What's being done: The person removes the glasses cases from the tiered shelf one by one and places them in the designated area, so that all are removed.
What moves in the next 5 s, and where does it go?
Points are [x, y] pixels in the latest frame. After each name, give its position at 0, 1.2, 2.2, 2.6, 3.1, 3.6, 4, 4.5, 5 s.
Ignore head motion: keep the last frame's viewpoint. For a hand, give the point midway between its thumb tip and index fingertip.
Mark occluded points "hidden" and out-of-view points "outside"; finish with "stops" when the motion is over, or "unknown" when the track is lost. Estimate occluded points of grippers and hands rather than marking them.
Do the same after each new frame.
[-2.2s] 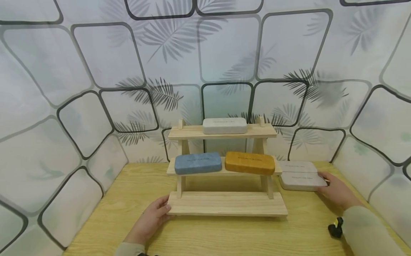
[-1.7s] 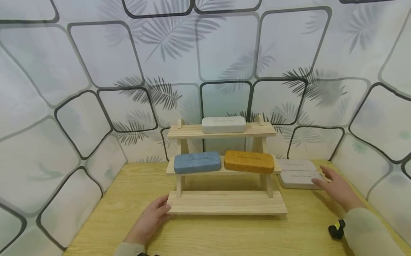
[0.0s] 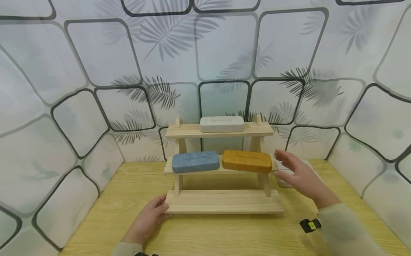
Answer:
orange glasses case: [247, 161] [247, 161] [248, 161] [250, 162] [253, 165] [257, 165] [258, 166] [261, 168] [265, 167]
right hand: [274, 161] [259, 160] [258, 161] [260, 162] [264, 165] [267, 166] [269, 167] [271, 168] [276, 168]

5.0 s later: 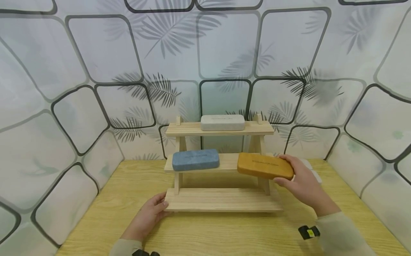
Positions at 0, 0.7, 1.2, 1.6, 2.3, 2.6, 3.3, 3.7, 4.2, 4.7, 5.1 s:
orange glasses case: [265, 166] [276, 169] [281, 171] [284, 173] [292, 176] [295, 178] [300, 182] [303, 185] [308, 188] [311, 192] [311, 193]
right hand: [276, 167] [287, 169] [291, 171] [294, 172] [303, 176] [305, 177] [311, 181] [313, 183] [318, 187] [321, 191] [320, 191]

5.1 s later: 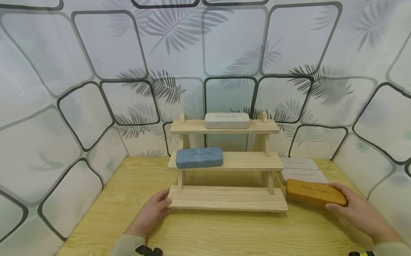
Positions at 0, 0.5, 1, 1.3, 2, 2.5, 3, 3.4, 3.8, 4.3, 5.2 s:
orange glasses case: [316, 193] [314, 197] [314, 197] [314, 197] [313, 198] [312, 197] [312, 195] [312, 193] [311, 193] [311, 195] [305, 196]
right hand: [326, 192] [324, 194] [323, 194] [323, 195] [321, 195] [320, 194] [322, 192] [323, 190] [324, 189] [325, 186] [318, 178]

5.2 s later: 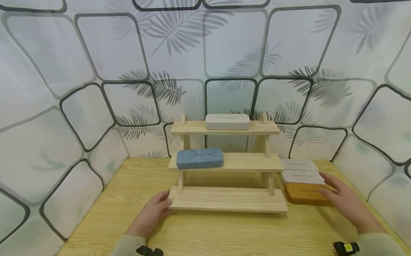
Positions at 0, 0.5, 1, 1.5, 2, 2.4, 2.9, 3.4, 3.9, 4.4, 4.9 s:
right hand: [318, 179] [313, 177] [305, 177] [298, 176] [292, 176] [284, 178] [276, 175] [267, 174] [256, 170] [242, 163] [226, 156]

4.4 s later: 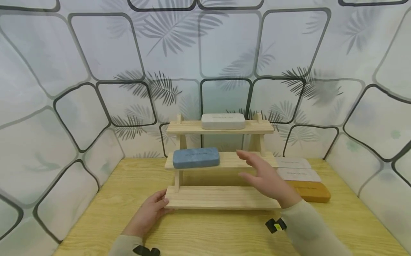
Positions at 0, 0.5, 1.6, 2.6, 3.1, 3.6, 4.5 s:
blue glasses case: [196, 158] [196, 158] [196, 158] [196, 159] [200, 162] [207, 164] [214, 163]
right hand: [237, 162] [222, 155] [206, 151] [205, 158] [209, 160] [215, 162] [223, 162]

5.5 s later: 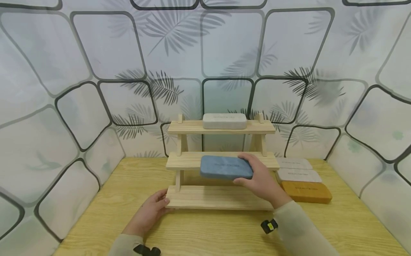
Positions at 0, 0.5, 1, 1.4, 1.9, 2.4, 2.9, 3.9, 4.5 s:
blue glasses case: [226, 167] [239, 171] [253, 176] [264, 180] [278, 188] [297, 192] [317, 199] [318, 210] [318, 209]
right hand: [235, 167] [247, 169] [261, 174] [271, 179] [285, 186] [305, 190] [326, 198] [326, 207] [325, 205]

